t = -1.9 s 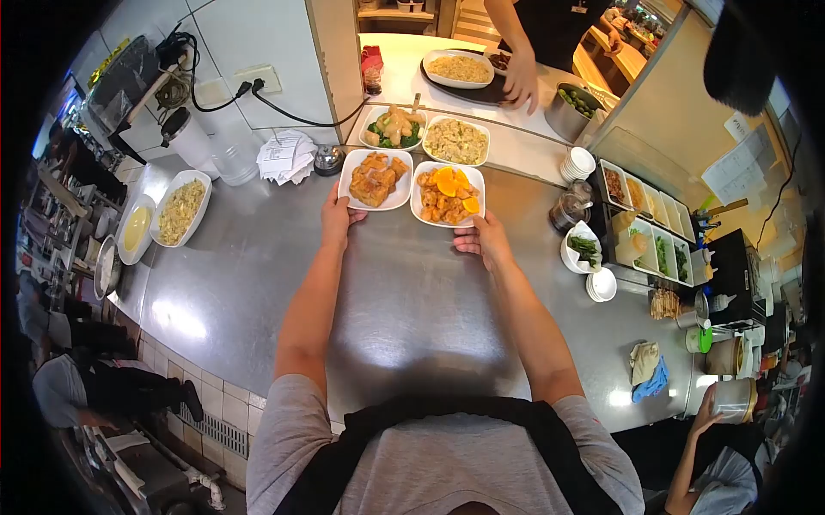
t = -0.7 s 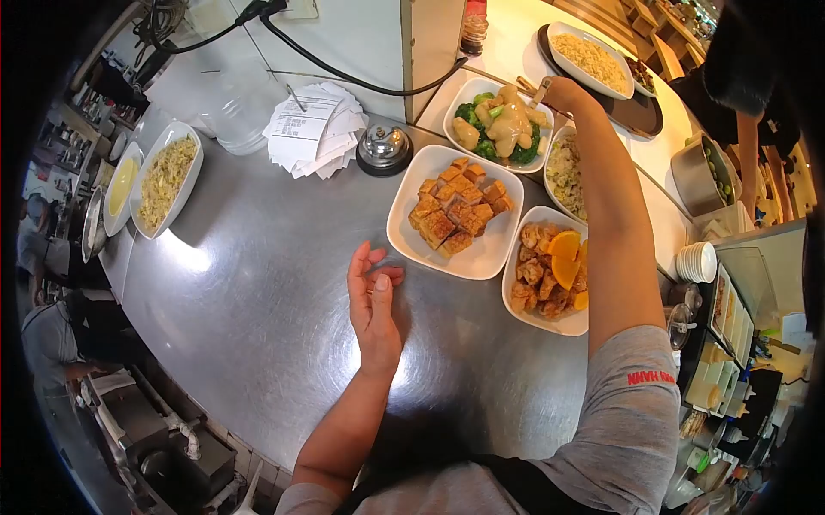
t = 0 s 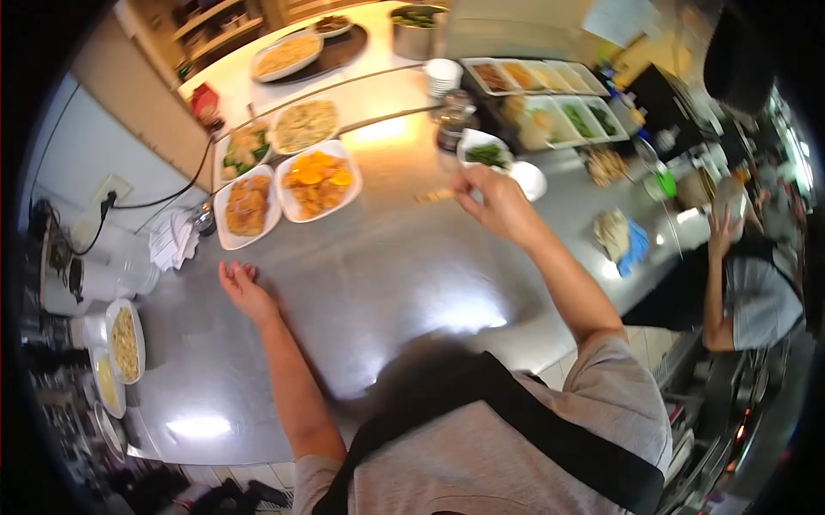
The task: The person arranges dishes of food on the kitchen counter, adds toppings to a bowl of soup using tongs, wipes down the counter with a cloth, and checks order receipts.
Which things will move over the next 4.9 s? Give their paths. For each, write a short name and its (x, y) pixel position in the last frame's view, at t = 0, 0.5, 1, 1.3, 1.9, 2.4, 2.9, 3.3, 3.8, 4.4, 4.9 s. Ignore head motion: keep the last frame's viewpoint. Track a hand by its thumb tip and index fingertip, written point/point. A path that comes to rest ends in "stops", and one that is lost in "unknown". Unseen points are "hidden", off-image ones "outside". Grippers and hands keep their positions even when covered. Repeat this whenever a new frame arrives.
wooden clothespin: (434, 196) (579, 176) (586, 173) stops
left hand: (237, 266)/(226, 260) (334, 385)/(323, 377) (344, 395)/(336, 389) (348, 398)/(340, 393) (331, 376)/(307, 381) stops
right hand: (462, 194)/(460, 186) (588, 184)/(586, 178) (616, 234)/(619, 218) (610, 240)/(616, 219) (602, 80)/(592, 46) unknown

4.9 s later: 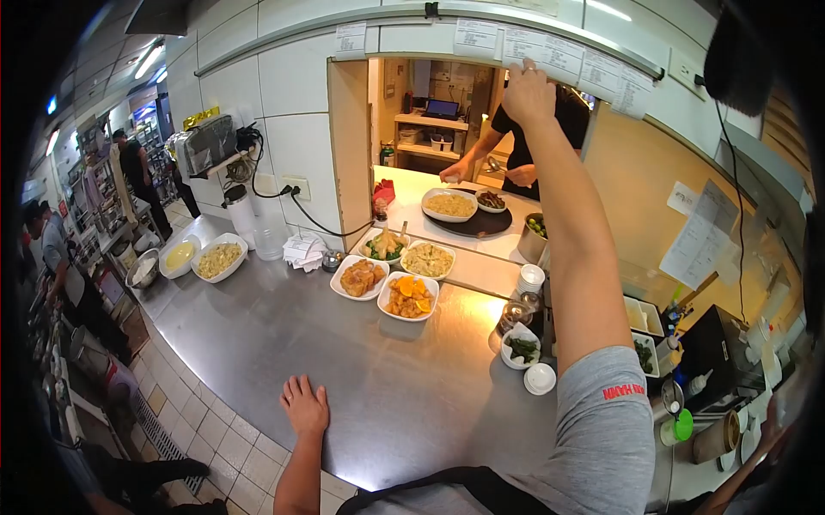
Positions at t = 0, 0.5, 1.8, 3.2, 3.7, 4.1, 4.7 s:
large white plate of egg fried rice: (219, 257) (219, 257) (219, 257) (230, 291) (352, 410) (483, 445) (522, 439)
left hand: (320, 390)/(303, 378) (317, 389)/(298, 378) (280, 332)/(281, 328) (221, 318)/(226, 317) (321, 439)/(328, 427) (323, 476)/(327, 472) (397, 487)/(405, 485)
right hand: (513, 86)/(517, 70) (485, 93)/(490, 72) (448, 426)/(456, 409) (457, 418)/(468, 404) (459, 417)/(465, 406) (528, 459)/(533, 444) (565, 452)/(567, 442)

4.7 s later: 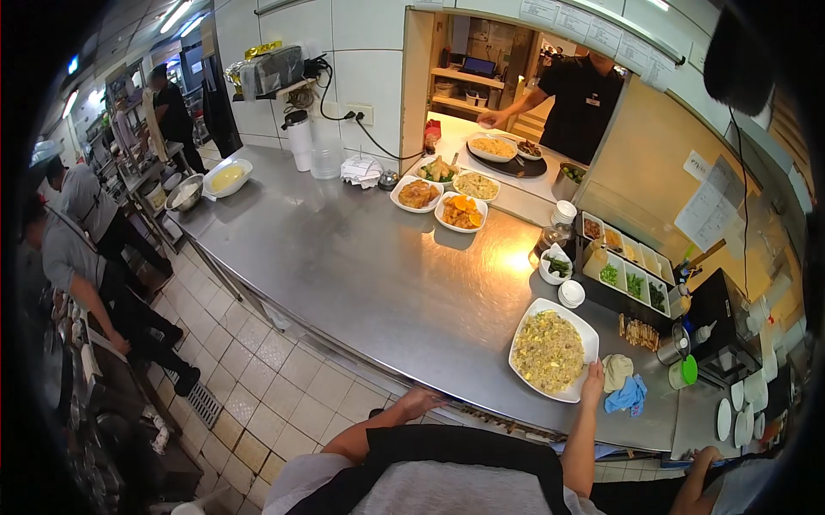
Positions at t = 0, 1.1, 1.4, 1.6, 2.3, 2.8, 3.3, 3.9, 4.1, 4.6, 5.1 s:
large white plate of egg fried rice: (553, 351) (549, 349) (549, 349) (548, 348) (497, 334) (422, 296) (422, 292) (422, 292) (422, 292) (422, 292) (414, 292)
wooden clothespin: hidden (434, 421) (475, 362) (501, 325) (477, 286) (432, 246) stops
left hand: (439, 389)/(446, 389) (434, 424)/(432, 426) (478, 370)/(463, 374) (504, 330)/(492, 329) (447, 305)/(440, 302) (373, 267)/(383, 264) (341, 246)/(347, 248) (345, 249)/(350, 251) (346, 247)/(350, 248) (346, 260)/(351, 262) (359, 305)/(362, 305)
right hand: (592, 363)/(593, 356) (593, 360)/(594, 354) (594, 360)/(595, 354) (592, 360)/(594, 352) (522, 370)/(533, 360) (429, 133)/(436, 125) outside (522, 8)/(527, 7) outside (492, 287)/(496, 279) (628, 375)/(637, 368)

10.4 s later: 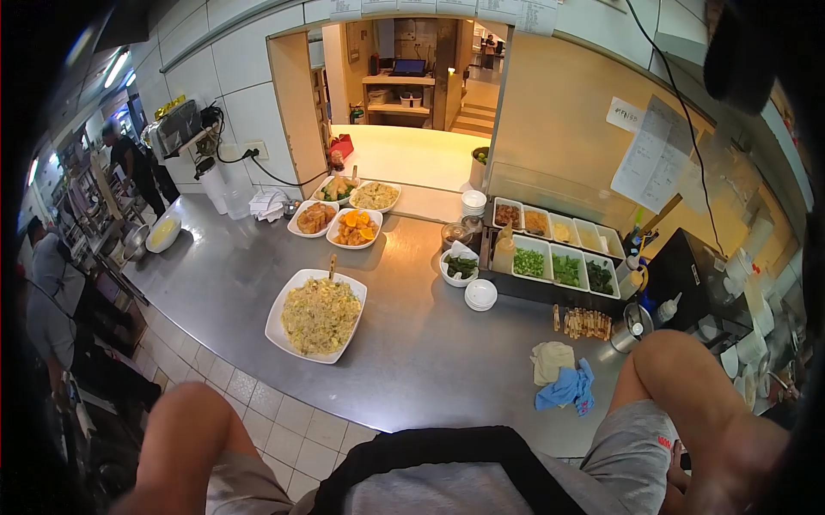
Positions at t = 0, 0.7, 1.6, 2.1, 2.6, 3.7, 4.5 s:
blue cloth: (566, 388) (566, 388) (542, 415) (525, 405) (592, 405) (613, 385) (613, 385)
beige cloth: (552, 360) (550, 361) (505, 384) (492, 369) (596, 372) (612, 363) (612, 363)

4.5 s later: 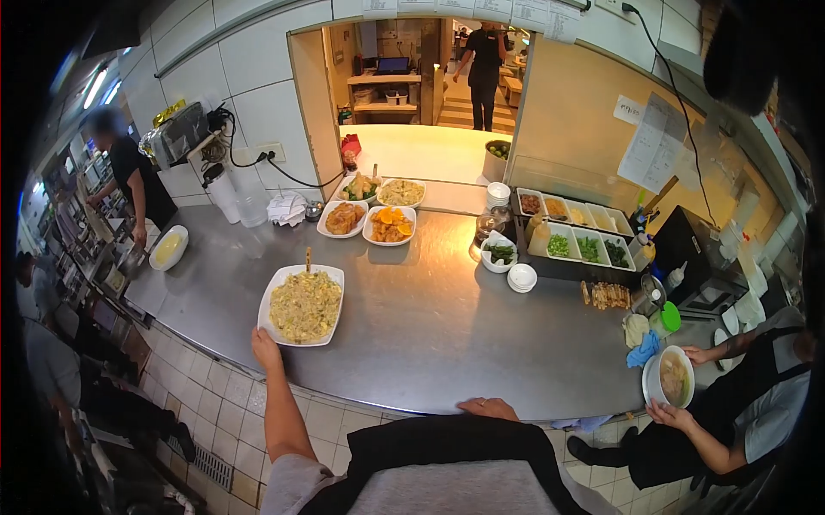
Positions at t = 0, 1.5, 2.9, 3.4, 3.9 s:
small metal tongs: hidden hidden (545, 254) (568, 304) (567, 323)
left hand: (259, 328)/(259, 326) (536, 349)/(528, 345) (453, 316)/(439, 305) (417, 321)/(404, 313) (419, 323)/(405, 315)
right hand: (468, 416)/(461, 406) (619, 378)/(615, 368) (548, 241)/(546, 238) (587, 296)/(583, 296) (600, 331)/(595, 328)

